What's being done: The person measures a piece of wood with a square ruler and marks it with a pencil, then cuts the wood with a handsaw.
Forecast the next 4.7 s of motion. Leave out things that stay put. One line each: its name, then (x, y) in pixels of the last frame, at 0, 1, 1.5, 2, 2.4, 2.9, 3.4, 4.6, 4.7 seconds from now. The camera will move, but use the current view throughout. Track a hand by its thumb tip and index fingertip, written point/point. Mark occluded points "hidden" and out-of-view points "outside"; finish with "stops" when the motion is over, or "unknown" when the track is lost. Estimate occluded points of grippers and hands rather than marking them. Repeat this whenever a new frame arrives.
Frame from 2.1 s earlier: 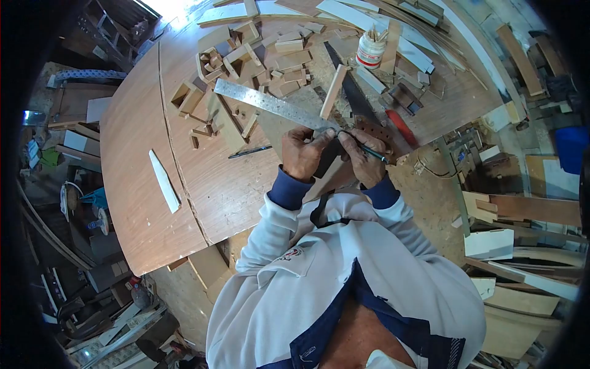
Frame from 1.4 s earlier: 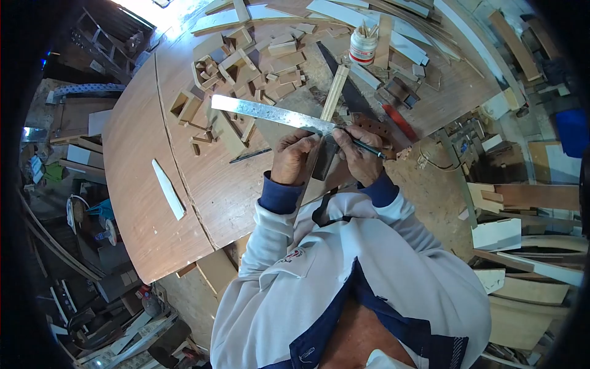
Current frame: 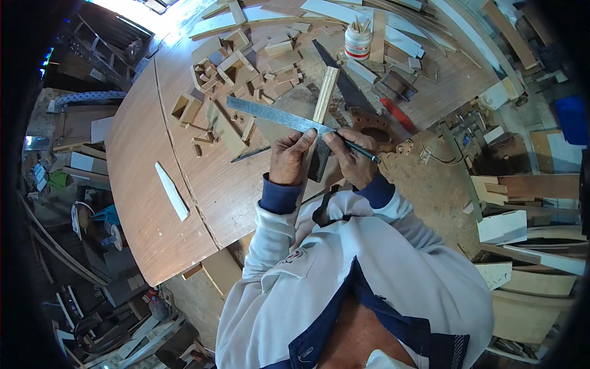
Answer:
metal try square: (281, 117) (273, 126) (271, 124) (276, 126) (279, 126) (283, 114) (329, 74) (357, 84) (355, 84)
long wooden strip: (313, 143) (314, 151) (316, 147) (314, 151) (313, 152) (318, 140) (324, 129) (339, 140) (337, 140)
dark green pencil: (358, 148) (362, 152) (361, 153) (362, 159) (361, 160) (367, 159) (402, 166) (408, 172) (407, 172)
left hand: (311, 133)/(316, 130) (314, 140)/(319, 139) (320, 135)/(325, 138) (315, 140)/(319, 139) (314, 142)/(318, 140) (321, 136)/(322, 139) (352, 125)/(342, 128) (370, 138)/(358, 140) (368, 138)/(357, 141)
right hand: (328, 136)/(332, 138) (332, 140)/(334, 144) (337, 138)/(337, 142) (333, 143)/(333, 147) (332, 145)/(333, 149) (337, 145)/(339, 148) (389, 142)/(386, 138) (393, 148)/(392, 144) (392, 147)/(390, 144)

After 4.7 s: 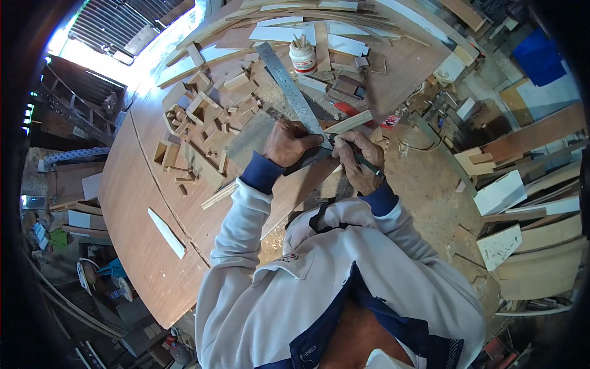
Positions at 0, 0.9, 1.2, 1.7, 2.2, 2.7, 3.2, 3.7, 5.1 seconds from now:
metal try square: (293, 96) (326, 84) (379, 83) (368, 88) (303, 113) (233, 146) (213, 165) stops
long wooden strip: (291, 150) (289, 144) (284, 144) (282, 147) (258, 183) (232, 208) (219, 213) (218, 205) (260, 180)
dark green pencil: (362, 161) (384, 162) (413, 168) (407, 168) (350, 159) (268, 164) (240, 182) (239, 175) (239, 175)
left hand: (318, 141)/(310, 146) (300, 139)/(306, 135) (292, 132)/(300, 126) (292, 134)/(305, 133) (280, 181)/(277, 171) (239, 201)/(238, 196) (227, 208)/(220, 199) (223, 200)/(215, 194) (275, 152)/(272, 147)
right hand: (340, 142)/(339, 140) (358, 143)/(350, 148) (396, 145)/(385, 144) (391, 148)/(382, 149) (333, 149)/(329, 157) (255, 165)/(256, 171) (229, 183)/(232, 186) (237, 181)/(240, 193) (337, 155)/(332, 141)

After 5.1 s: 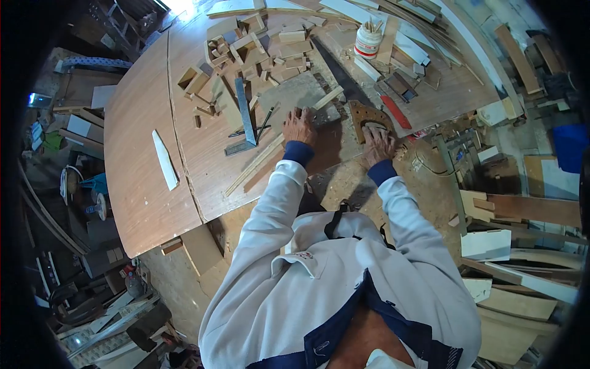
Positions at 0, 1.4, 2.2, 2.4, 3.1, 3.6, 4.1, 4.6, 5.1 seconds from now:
long wooden strip: (284, 137) (287, 134) (296, 117) stops
handsaw with wooden handle: (349, 87) (375, 110) (361, 136) (361, 136) (364, 138) (368, 142) (369, 147) (367, 145) (367, 140)
left hand: (310, 117)/(308, 111) (312, 118)/(306, 110) (322, 110)/(323, 98) (326, 109)/(324, 99) (327, 103)/(323, 99) stops
right hand: (366, 143)/(367, 129) (390, 163)/(395, 164) (383, 186)/(388, 188) (381, 186)/(387, 174) (383, 187)/(390, 170) (382, 191)/(390, 175) (384, 199)/(392, 181) (383, 197)/(391, 178) (383, 187)/(389, 171)

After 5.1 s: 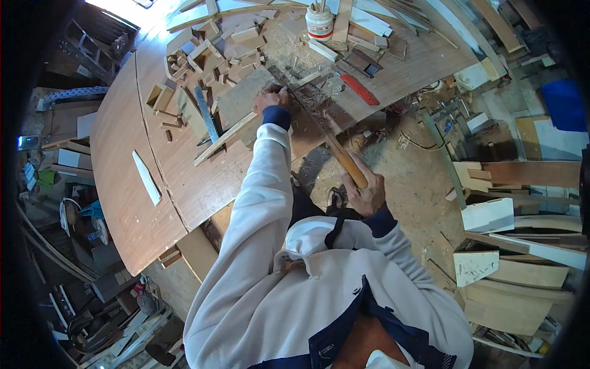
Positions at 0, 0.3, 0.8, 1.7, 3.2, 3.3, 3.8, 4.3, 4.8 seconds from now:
left hand: (285, 90)/(281, 89) (285, 90)/(282, 89) (286, 88)/(280, 88) (284, 89)/(281, 89) (273, 88)/(270, 84) (273, 87)/(271, 84) (282, 101)/(281, 91) (275, 95)/(280, 90) (283, 99)/(278, 88)
right hand: (345, 172)/(351, 154) (351, 181)/(357, 161) (349, 176)/(355, 157) (342, 167)/(348, 149) (338, 159)/(343, 143) (339, 159)/(343, 144) (344, 166)/(348, 150) stops

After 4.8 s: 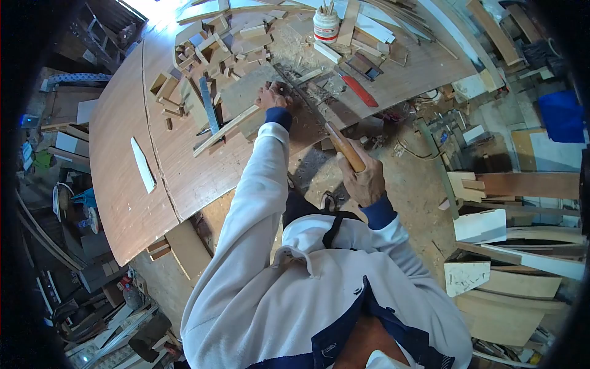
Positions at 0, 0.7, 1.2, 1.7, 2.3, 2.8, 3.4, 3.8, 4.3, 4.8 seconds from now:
handsaw with wooden handle: (318, 114) (313, 113) (309, 109) (305, 101) (319, 123) (317, 124) (314, 116) (318, 121) (312, 111) (302, 99)
right hand: (344, 158)/(347, 140) (336, 160)/(342, 142) (334, 154)/(336, 137) (326, 142)/(332, 127) (345, 177)/(352, 156) (342, 173)/(347, 152) (340, 161)/(344, 141) (342, 168)/(347, 145) (334, 157)/(341, 135) (327, 145)/(333, 127)

